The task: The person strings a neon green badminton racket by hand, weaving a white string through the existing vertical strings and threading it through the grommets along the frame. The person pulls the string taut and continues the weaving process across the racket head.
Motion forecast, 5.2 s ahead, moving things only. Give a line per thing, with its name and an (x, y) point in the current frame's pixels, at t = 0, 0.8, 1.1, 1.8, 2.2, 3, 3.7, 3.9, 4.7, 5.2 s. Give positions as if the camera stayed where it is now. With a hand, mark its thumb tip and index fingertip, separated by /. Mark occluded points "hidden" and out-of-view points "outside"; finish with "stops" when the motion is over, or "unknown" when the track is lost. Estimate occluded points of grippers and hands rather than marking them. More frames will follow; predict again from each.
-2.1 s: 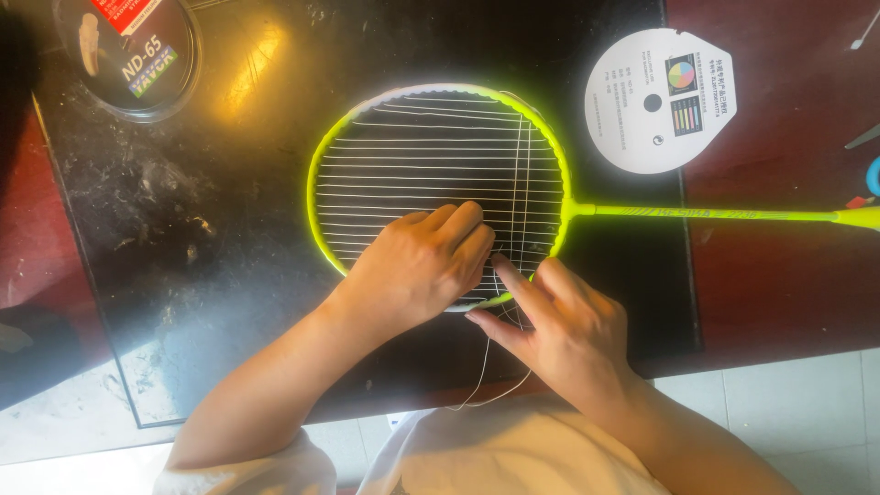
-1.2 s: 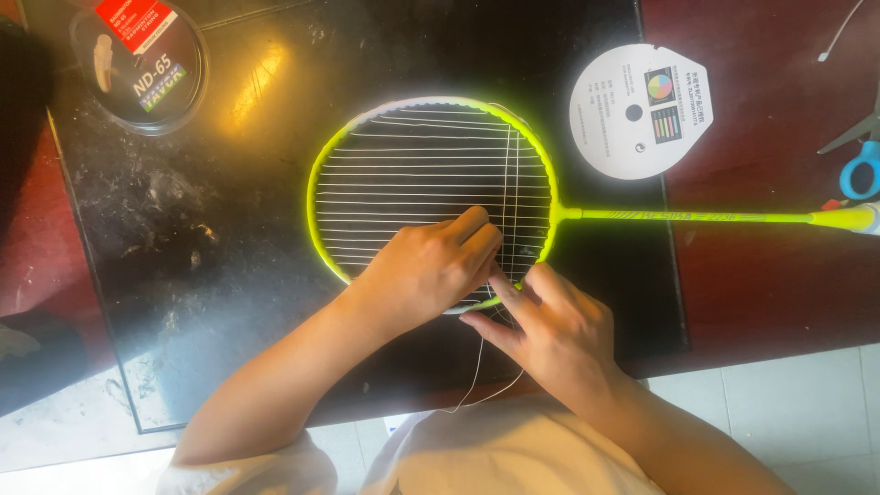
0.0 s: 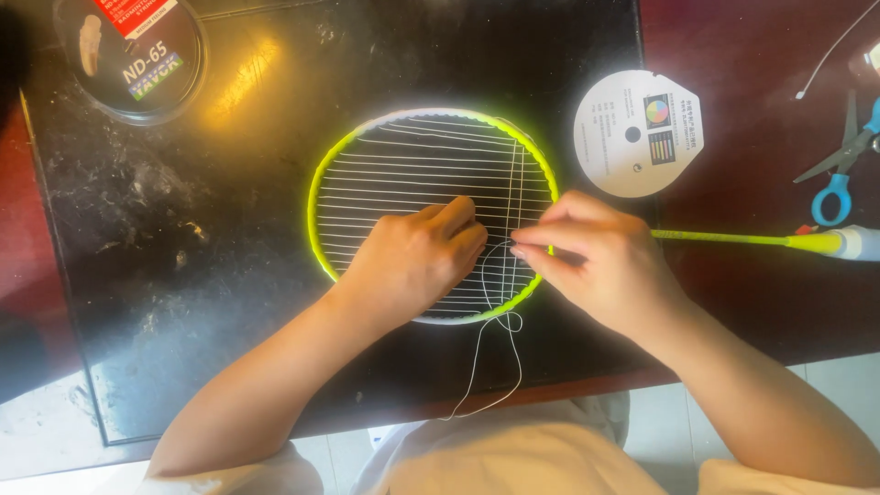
left hand: (473, 250)/(462, 249) (480, 259)/(469, 252) (478, 257)/(470, 248) (480, 261)/(467, 258) (478, 264)/(469, 254) (474, 238)/(470, 232) (477, 250)/(469, 241) (477, 250)/(467, 242) (459, 253)/(465, 235) (473, 256)/(471, 246)
right hand: (521, 253)/(522, 230) (503, 265)/(511, 253) (509, 255)/(517, 244) (501, 255)/(503, 240) (506, 246)/(510, 233) (506, 247)/(504, 237) (507, 247)/(508, 223) (513, 244)/(507, 229) (518, 219)/(523, 216) (518, 213)/(523, 206)

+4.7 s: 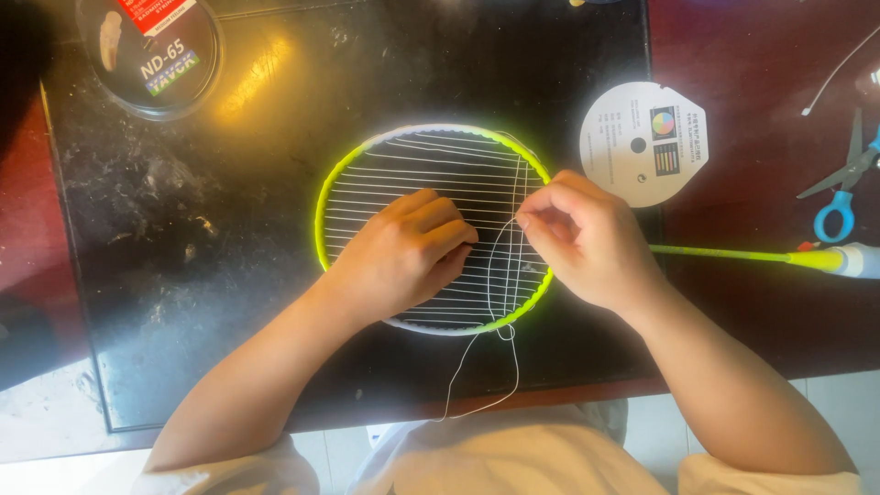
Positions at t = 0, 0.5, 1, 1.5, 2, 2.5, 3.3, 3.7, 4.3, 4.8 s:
left hand: (463, 255)/(470, 237) (477, 258)/(475, 248) (477, 255)/(473, 246) (477, 236)/(471, 226) (476, 234)/(470, 226) (482, 225)/(474, 214) (489, 224)/(478, 215) (486, 223)/(479, 214) (481, 237)/(482, 224) (484, 231)/(485, 220)
right hand: (523, 223)/(528, 221) (523, 218)/(528, 211) (527, 209)/(528, 204) (527, 209)/(529, 204) (524, 209)/(529, 202) (523, 217)/(526, 207) (518, 237)/(520, 222) (521, 234)/(522, 221) (516, 239)/(518, 226) (519, 223)/(516, 212)

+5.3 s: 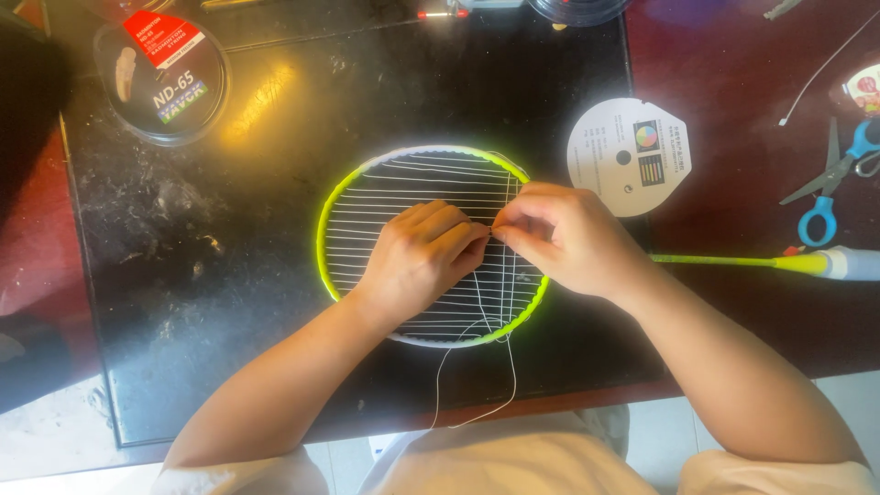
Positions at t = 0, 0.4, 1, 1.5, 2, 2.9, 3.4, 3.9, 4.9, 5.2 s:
neon green badminton racket: (433, 246) (434, 246) (435, 247) (435, 249) (433, 252) (433, 254) (431, 254) (433, 265) (432, 289) (431, 288)
left hand: (478, 244)/(479, 234) (478, 233)/(476, 217) (480, 222)/(471, 213) (481, 227)/(477, 217) (476, 231)/(470, 224) (470, 215)/(466, 205) (473, 213)/(469, 209) (469, 221)/(471, 216) (476, 231)/(477, 216) (479, 230)/(479, 217)
right hand: (503, 240)/(508, 235) (516, 220)/(520, 214) (511, 219)/(513, 211) (504, 227)/(509, 214) (501, 225)/(505, 217) (502, 215)/(509, 202) (498, 217)/(508, 206) (496, 226)/(501, 212) (507, 231)/(502, 227) (513, 217)/(508, 216)

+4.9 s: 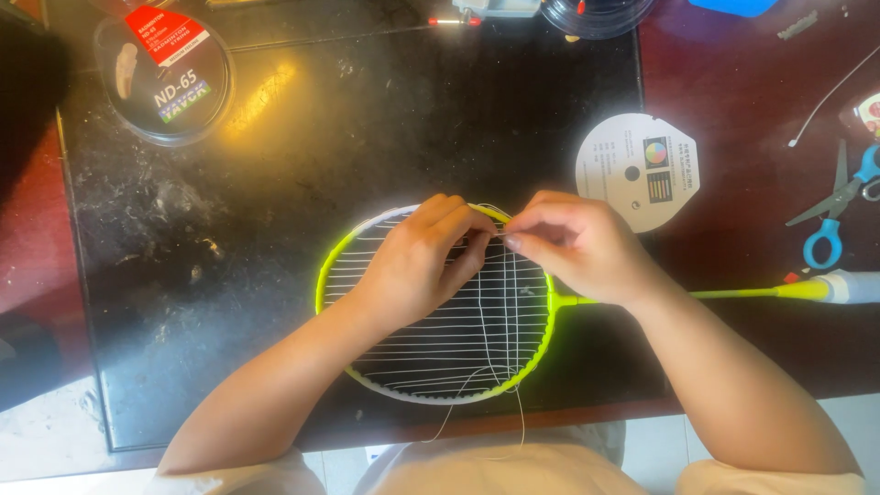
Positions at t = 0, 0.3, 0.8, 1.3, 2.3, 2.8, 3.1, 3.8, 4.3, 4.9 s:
left hand: (482, 244)/(484, 230) (486, 243)/(486, 230) (474, 246)/(470, 238) (476, 234)/(465, 230) (475, 243)/(474, 228) (468, 252)/(474, 237) (483, 238)/(481, 224) (485, 227)/(486, 213) (477, 236)/(472, 223) (474, 235)/(466, 227)
right hand: (513, 244)/(508, 240) (520, 230)/(514, 228) (523, 229)/(526, 223) (511, 254)/(514, 245) (506, 247)/(515, 242) (502, 257)/(512, 252) (504, 257)/(510, 230) (508, 232)/(507, 231) (510, 258)/(531, 253) (514, 248)/(534, 254)

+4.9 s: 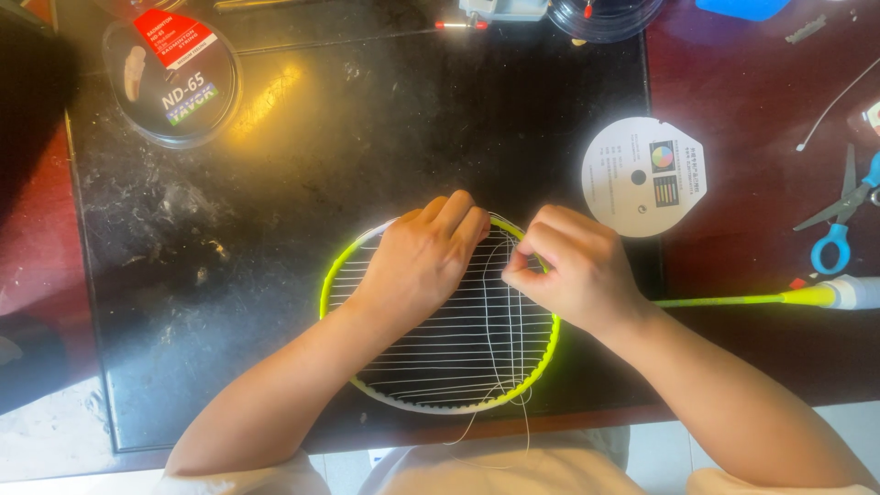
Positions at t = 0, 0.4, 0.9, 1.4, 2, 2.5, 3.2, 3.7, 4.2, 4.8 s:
left hand: (479, 238)/(471, 230) (489, 244)/(474, 233) (490, 244)/(474, 242) (489, 252)/(473, 248) (501, 242)/(485, 248) (499, 250)/(488, 248) (504, 253)/(501, 247) (506, 248)/(497, 244) (504, 244)/(498, 244) (496, 237)/(489, 227)
right hand: (519, 251)/(540, 258) (513, 263)/(530, 270) (512, 272)/(524, 268) (512, 272)/(528, 266) (512, 266)/(536, 261) (516, 261)/(531, 247) (516, 268)/(504, 207) (519, 237)/(510, 214) (524, 238)/(518, 211) (520, 236)/(509, 219)

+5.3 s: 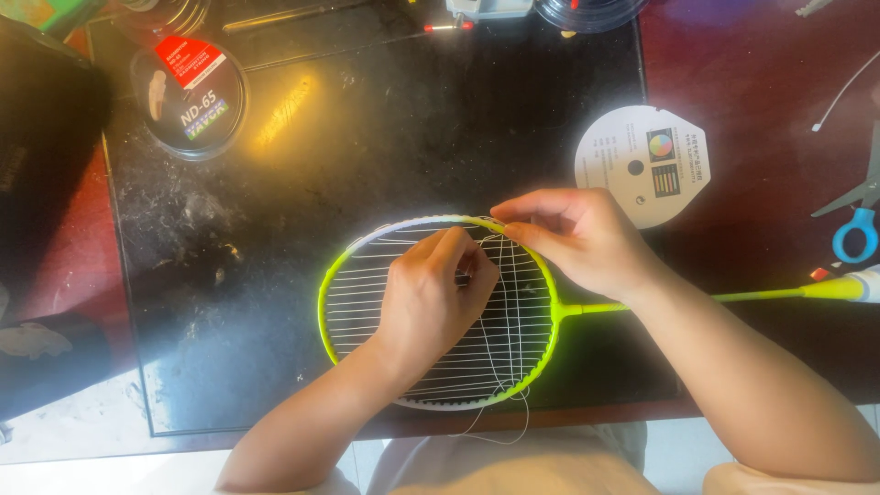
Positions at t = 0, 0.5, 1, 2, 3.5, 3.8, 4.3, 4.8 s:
white racket string: (485, 336) (484, 334) (485, 336) (483, 336) (484, 340) (486, 342) (484, 340) (491, 360)
left hand: (483, 260)/(472, 259) (483, 247)/(476, 239) (483, 251)/(480, 238) (488, 244)/(472, 242) (492, 246)/(480, 237) (505, 252)/(482, 245) (482, 282)/(454, 284) (503, 298)/(491, 292)

